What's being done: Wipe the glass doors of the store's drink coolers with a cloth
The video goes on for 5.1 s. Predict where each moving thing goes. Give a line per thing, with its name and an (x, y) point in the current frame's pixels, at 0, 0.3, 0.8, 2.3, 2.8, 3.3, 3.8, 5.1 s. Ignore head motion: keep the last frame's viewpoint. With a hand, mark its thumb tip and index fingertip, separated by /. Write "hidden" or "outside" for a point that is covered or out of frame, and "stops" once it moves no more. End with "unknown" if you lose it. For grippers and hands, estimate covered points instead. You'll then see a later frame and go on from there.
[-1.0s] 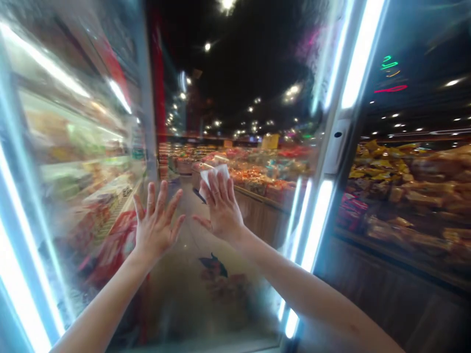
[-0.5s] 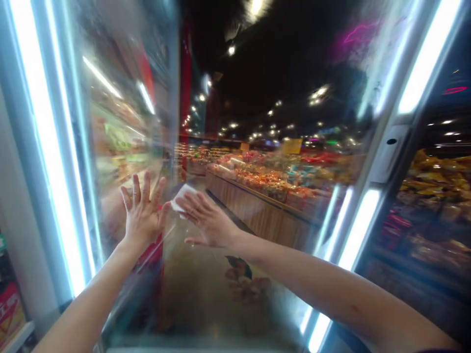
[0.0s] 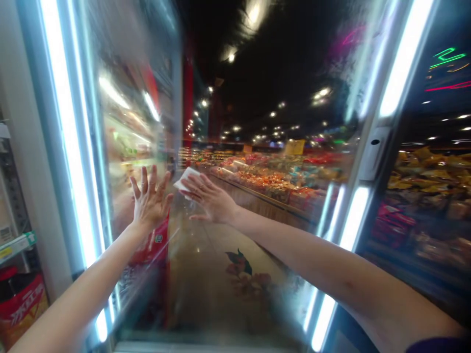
white wiping cloth: (188, 181) (219, 206) (261, 255) (240, 235) (273, 270) (302, 263) (320, 240) (228, 205)
left hand: (172, 194)/(169, 173) (207, 210)/(209, 189) (238, 251)/(245, 235) (212, 253)/(220, 237) (244, 261)/(253, 245) (267, 268)/(278, 253) (269, 267)/(280, 251) (186, 245)/(186, 229)
right hand: (189, 213)/(182, 181) (220, 238)/(214, 208) (247, 268)/(248, 245) (229, 253)/(233, 233) (261, 273)/(268, 254) (282, 267)/(296, 252) (293, 253)/(312, 238) (216, 242)/(216, 218)

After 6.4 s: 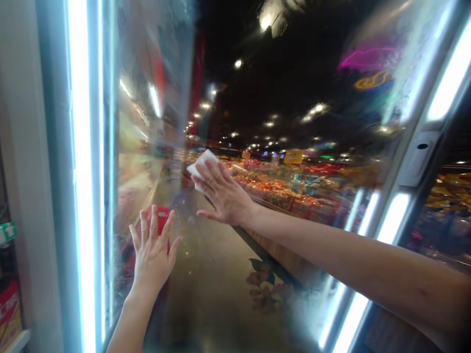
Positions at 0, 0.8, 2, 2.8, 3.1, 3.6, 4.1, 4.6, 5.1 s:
white wiping cloth: (204, 168) (235, 195) (283, 225) (275, 281) (262, 270) (234, 301) (198, 283) (162, 282) (196, 307)
left hand: (178, 238)/(173, 214) (204, 245)/(205, 223) (238, 260)/(243, 238) (248, 283)/(258, 264) (231, 294)/(240, 277) (206, 302)/(213, 284) (176, 293)/(178, 273) (140, 307)/(145, 285) (172, 305)/(178, 288)
right hand: (198, 225)/(190, 189) (231, 249)/(220, 215) (267, 267)/(264, 235) (257, 301)/(265, 275) (244, 298)/(254, 274) (220, 313)/(225, 287) (184, 314)/(188, 284) (152, 316)/(151, 286) (188, 326)/(186, 299)

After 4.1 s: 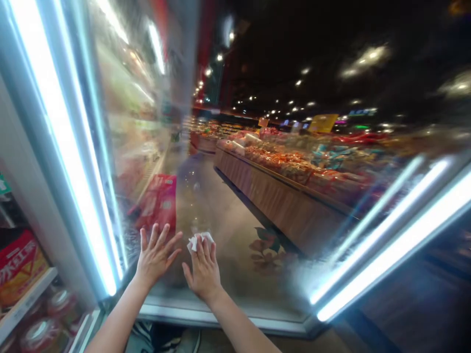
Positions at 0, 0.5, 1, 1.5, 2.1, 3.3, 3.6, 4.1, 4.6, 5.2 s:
white wiping cloth: (200, 243) (167, 240) (198, 262) (272, 247) (312, 268) (278, 180) (274, 140) (245, 136) (216, 87) (172, 96)
left hand: (180, 250)/(180, 234) (149, 257)/(151, 242) (177, 258)/(181, 246) (226, 268)/(237, 254) (283, 279)/(299, 262) (231, 178)/(247, 149) (224, 160)/(237, 128) (198, 135)/(204, 98) (173, 133)/(172, 100) (149, 133)/(137, 92)
right hand: (188, 266)/(191, 244) (159, 265)/(157, 243) (191, 275)/(189, 255) (251, 268)/(267, 251) (292, 269)/(318, 254) (274, 207)/(271, 164) (266, 183)/(266, 136) (244, 169)/(231, 126) (214, 137)/(202, 80) (177, 139)/(160, 82)

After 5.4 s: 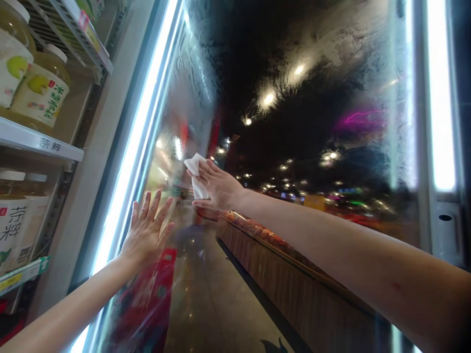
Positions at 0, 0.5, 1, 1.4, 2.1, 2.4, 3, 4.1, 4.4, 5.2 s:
white wiping cloth: (198, 176) (234, 173) (283, 226) (324, 228) (328, 245) (318, 217) (237, 210) (221, 229) (240, 273) (316, 319)
left hand: (170, 223)/(170, 199) (189, 221)/(194, 198) (230, 222)/(242, 200) (270, 240)/(289, 216) (292, 242)/(315, 219) (266, 236)/(282, 212) unknown
right hand: (190, 213)/(187, 178) (227, 216)/(220, 181) (284, 254)/(276, 208) (321, 257)/(316, 212) (323, 281)/(322, 226) (305, 257)/(312, 209) (236, 248)/(228, 205) (225, 258)/(215, 215) (244, 310)/(235, 254) (284, 317)/(314, 286)

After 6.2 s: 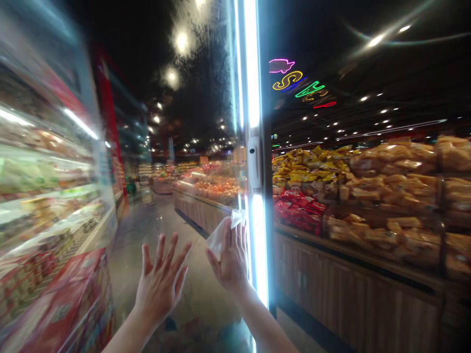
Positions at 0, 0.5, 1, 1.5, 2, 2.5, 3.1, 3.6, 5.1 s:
white wiping cloth: (229, 229) (220, 269) (181, 303) (117, 301) (60, 285) (94, 308) (160, 277) (217, 249) (90, 330)
left hand: (188, 271)/(191, 248) (180, 283)/(183, 261) (135, 299)/(129, 277) (65, 330)/(50, 310) outside outside/(15, 335) (131, 309)/(128, 286) (173, 300)/(175, 277) (46, 344)/(26, 321)
right hand: (208, 260)/(228, 234) (196, 287)/(216, 257) (158, 319)/(175, 283) (105, 329)/(105, 299) (50, 338)/(39, 308) (89, 336)/(79, 306) (153, 299)/(154, 271) (201, 284)/(212, 258) (84, 348)/(70, 323)

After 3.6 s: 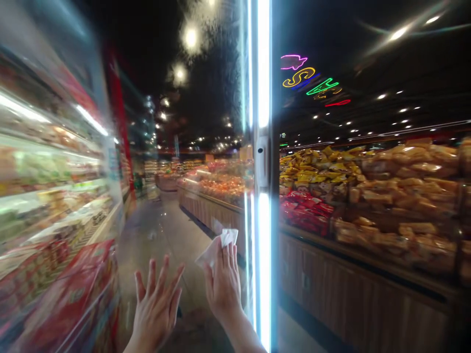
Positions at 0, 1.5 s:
white wiping cloth: (222, 244) (103, 311)
left hand: (178, 290)/(181, 268) (65, 321)/(49, 299)
right hand: (206, 277)/(217, 253) (98, 327)/(86, 303)

